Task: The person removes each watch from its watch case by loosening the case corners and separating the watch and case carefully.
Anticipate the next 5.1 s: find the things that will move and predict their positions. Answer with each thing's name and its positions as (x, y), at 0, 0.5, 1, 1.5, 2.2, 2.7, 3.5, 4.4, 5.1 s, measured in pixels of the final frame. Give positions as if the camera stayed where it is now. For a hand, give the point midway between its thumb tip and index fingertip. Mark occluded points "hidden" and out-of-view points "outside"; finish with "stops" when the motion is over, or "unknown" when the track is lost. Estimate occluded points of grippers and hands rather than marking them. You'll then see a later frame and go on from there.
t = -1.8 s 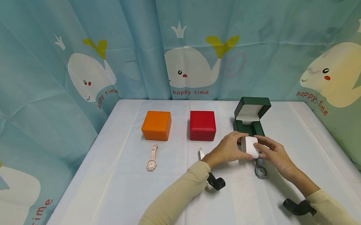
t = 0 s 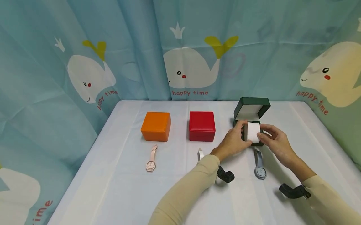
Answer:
left hand: (251, 132) (250, 131) (250, 131) (250, 133) (251, 133) (251, 134) (253, 138) (253, 141) (254, 141)

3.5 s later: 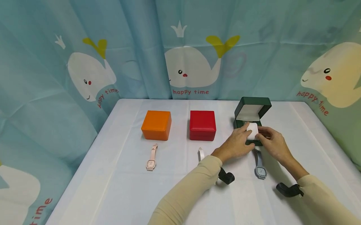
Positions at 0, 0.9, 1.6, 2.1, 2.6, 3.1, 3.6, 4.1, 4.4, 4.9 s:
left hand: (253, 137) (254, 141) (254, 140) (252, 131) (251, 136) (249, 152) (250, 154) (248, 155) (248, 153) (247, 151)
right hand: (258, 131) (256, 133) (255, 136) (260, 110) (246, 97) (249, 100) (249, 108) stops

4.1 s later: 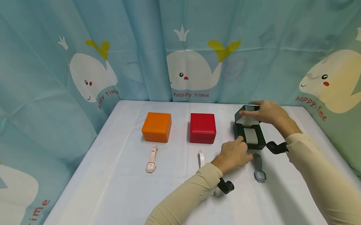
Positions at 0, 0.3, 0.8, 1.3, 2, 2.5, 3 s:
right hand: (249, 109) (250, 110) (249, 112) (249, 114) (246, 120) (245, 125) (244, 127)

